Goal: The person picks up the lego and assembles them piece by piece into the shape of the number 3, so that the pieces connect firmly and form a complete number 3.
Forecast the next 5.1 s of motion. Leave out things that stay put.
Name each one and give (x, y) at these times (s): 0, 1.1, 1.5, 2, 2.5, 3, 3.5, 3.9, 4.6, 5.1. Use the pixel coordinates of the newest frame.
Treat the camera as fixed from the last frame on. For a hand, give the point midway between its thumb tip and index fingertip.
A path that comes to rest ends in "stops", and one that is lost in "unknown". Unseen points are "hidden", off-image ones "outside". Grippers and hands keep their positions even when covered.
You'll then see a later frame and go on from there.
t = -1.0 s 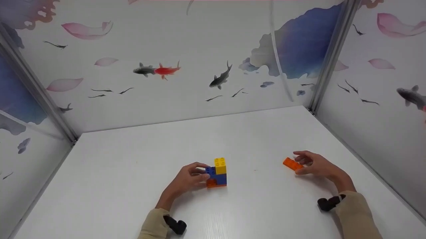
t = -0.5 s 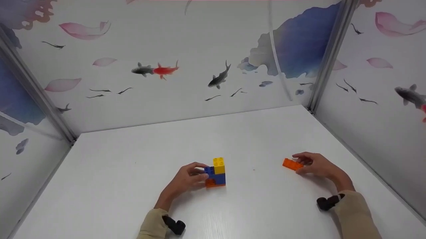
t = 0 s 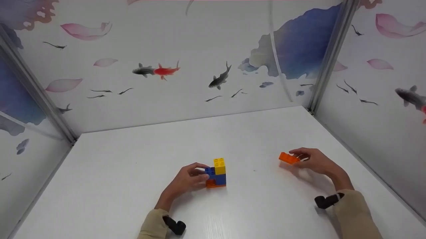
flat orange lego brick: (290, 159) (263, 140) (248, 141) (230, 141) (220, 148) (215, 156) (215, 160) stops
right hand: (293, 159) (268, 143) (253, 143) (235, 144) (226, 150) (221, 157) (220, 160) stops

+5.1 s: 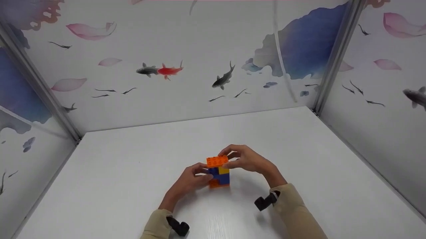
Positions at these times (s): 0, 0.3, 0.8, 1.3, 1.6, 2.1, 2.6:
flat orange lego brick: (218, 161) (217, 161) (218, 161) (217, 156) (214, 151) (216, 143) (213, 143)
blue, yellow and orange lego stack: (221, 175) (221, 175) (221, 175) (221, 173) (219, 169) (220, 162) (217, 161)
left hand: (216, 172) (216, 172) (216, 172) (215, 167) (213, 163) (210, 161) (210, 162)
right hand: (224, 161) (224, 161) (225, 161) (226, 157) (226, 160) (227, 154) (226, 153)

